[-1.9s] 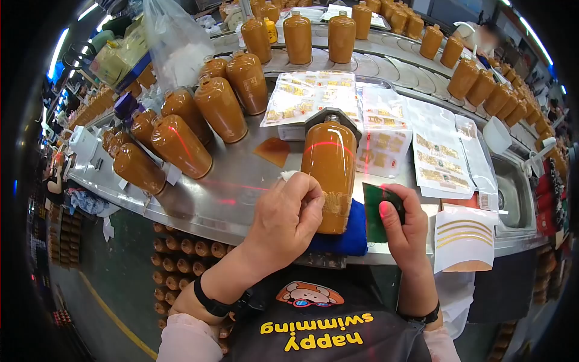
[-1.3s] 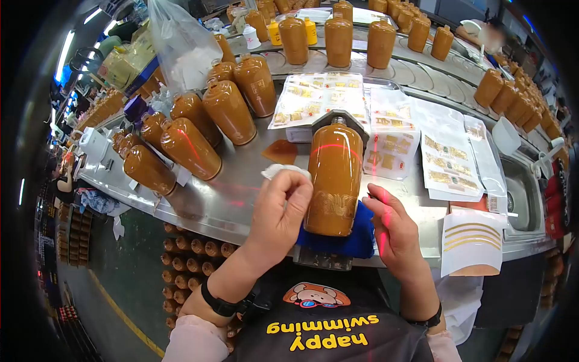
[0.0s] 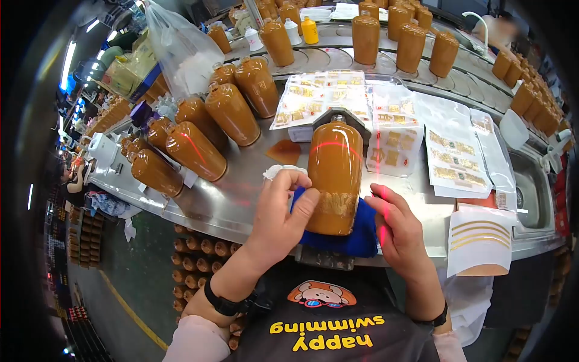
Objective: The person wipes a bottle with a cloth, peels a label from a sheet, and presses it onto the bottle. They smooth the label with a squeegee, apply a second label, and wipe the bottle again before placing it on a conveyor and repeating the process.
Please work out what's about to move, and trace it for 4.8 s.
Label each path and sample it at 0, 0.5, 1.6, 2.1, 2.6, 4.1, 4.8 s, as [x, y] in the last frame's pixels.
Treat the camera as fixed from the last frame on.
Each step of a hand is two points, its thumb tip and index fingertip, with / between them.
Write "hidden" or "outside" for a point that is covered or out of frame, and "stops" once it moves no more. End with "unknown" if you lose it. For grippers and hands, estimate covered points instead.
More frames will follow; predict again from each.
left hand: [312, 192]/[307, 188] [320, 199]/[315, 188] [314, 200]/[310, 183] [333, 238]/[322, 200] [325, 236]/[300, 185] [314, 226]/[294, 185] [315, 227]/[298, 187]
right hand: [381, 221]/[370, 199] [381, 225]/[370, 200] [367, 231]/[343, 204] [371, 228]/[366, 191] [364, 218]/[372, 208] [472, 217]/[476, 210] [474, 215]/[475, 209]

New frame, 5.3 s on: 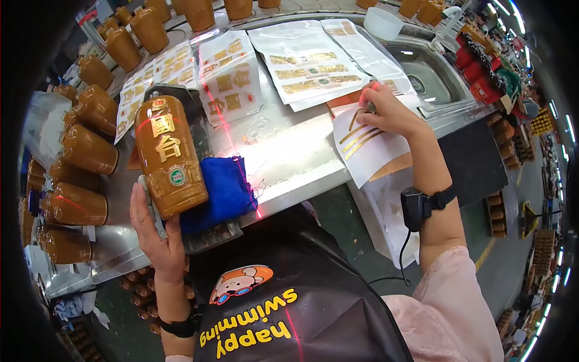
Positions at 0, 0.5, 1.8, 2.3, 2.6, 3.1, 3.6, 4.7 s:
brown ceramic bottle: [169, 154] [168, 155] [148, 164] [151, 163] [150, 164] [148, 166] [143, 168] [150, 163]
thin gold strip decal: [356, 114] hidden [97, 245] [99, 242] [98, 240] [96, 245] [91, 247] [125, 223]
left hand: [173, 211]/[140, 186] [173, 213]/[140, 183] [155, 215]/[149, 198] [161, 210]/[146, 187] [160, 211]/[143, 187] [149, 214]/[144, 188] [149, 216]/[140, 207] [179, 239]/[176, 237]
right hand: [363, 116]/[365, 109] [368, 100]/[372, 96] [179, 209]/[184, 203] [188, 206]/[195, 200] [187, 205]/[194, 198] [182, 208]/[191, 203] [180, 210]/[190, 203] [193, 211]/[208, 204]

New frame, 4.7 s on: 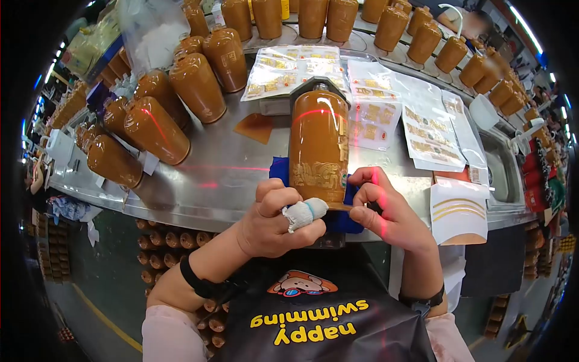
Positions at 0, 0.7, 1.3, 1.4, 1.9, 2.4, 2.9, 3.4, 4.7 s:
right hand: [351, 214]/[360, 214] [358, 212]/[367, 212] [361, 211]/[368, 211] [361, 211]/[368, 211] [361, 210]/[368, 208] [364, 209]/[368, 207] [366, 214]/[369, 207] [361, 211]/[366, 206] [352, 211]/[357, 203]

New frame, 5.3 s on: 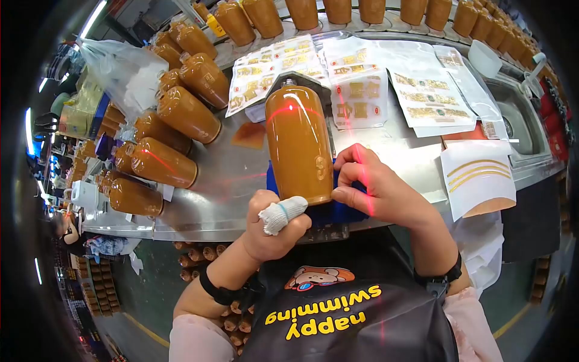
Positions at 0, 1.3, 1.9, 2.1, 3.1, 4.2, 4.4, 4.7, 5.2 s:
brown ceramic bottle: [299, 143] [299, 145] [298, 146] [298, 146] [297, 145] [264, 168] [273, 154] [273, 151] [284, 148]
green squeegee card: hidden [353, 205] [356, 221] [350, 220] [351, 219] [344, 172] [343, 176] [347, 182] [328, 200]
left hand: [300, 222]/[303, 227] [307, 197]/[285, 167] [305, 197]/[286, 165] [310, 196]/[286, 167] [297, 205]/[278, 176] [297, 211]/[263, 183] [313, 201]/[266, 165] [319, 199]/[269, 161] [300, 208]/[261, 164]
right hand: [335, 200]/[342, 191] [350, 190]/[344, 175] [352, 209]/[342, 196] [348, 207]/[340, 193] [349, 203]/[342, 191] [339, 167]/[342, 151] [335, 169]/[337, 152] [341, 168]/[345, 150] [324, 182]/[329, 178]

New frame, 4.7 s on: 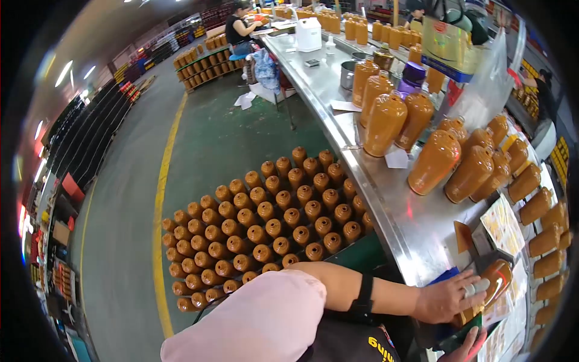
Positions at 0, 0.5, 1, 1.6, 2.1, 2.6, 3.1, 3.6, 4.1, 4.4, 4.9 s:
brown ceramic bottle: [486, 290] [484, 292] [490, 296] [483, 297] [473, 289] [466, 285] [475, 292] [489, 294] [492, 290] [485, 290] [484, 289]
small gold character label: hidden hidden hidden hidden hidden outside [506, 352] [515, 310] [499, 299] [495, 296] [496, 287]
left hand: [455, 324]/[484, 292] [446, 315]/[478, 284] [456, 322]/[490, 291] [456, 321]/[478, 281] [451, 315]/[469, 272] [447, 310]/[460, 263] [450, 319]/[469, 276] [453, 326]/[489, 284] [470, 306]/[493, 266] [493, 286]/[498, 256] [499, 277]/[501, 253]
right hand: [474, 328]/[478, 322] [472, 326]/[470, 326] [472, 328]/[470, 327] outside/[496, 354] [511, 349]/[512, 345] outside [503, 360]/outside [517, 315]/[522, 312] [503, 294]/[509, 292] [502, 285]/[508, 282] [486, 304]/[505, 286]

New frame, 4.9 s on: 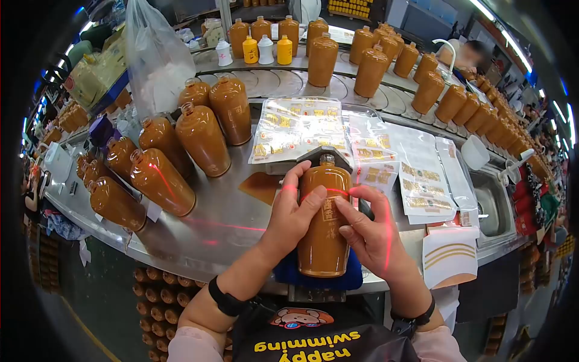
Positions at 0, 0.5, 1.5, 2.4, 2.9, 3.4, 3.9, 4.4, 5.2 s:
brown ceramic bottle: [325, 219] [323, 218] [319, 217] [316, 216] [315, 217] [316, 213] [310, 215] [216, 237] [128, 196]
green squeegee card: hidden hidden hidden [349, 159] [362, 186] [374, 213] [316, 204] [382, 186] hidden
small gold character label: [332, 209] [328, 207] [322, 205] [322, 202] [322, 202] [322, 202] hidden hidden hidden
left hand: [325, 195]/[307, 164] [324, 210]/[300, 172] [321, 209]/[296, 171] [307, 256]/[291, 201] [310, 269]/[285, 217] [328, 258]/[337, 216] [298, 146]/[317, 157] [172, 176]/[190, 170] [105, 186]/[100, 179]
right hand: [342, 231]/[339, 201] [338, 235]/[336, 203] [341, 228]/[336, 196] [344, 165]/[352, 154] [323, 204]/[310, 194] [368, 207]/[373, 200] [312, 212]/[312, 200] [388, 173]/[389, 161] [304, 38]/[303, 28]

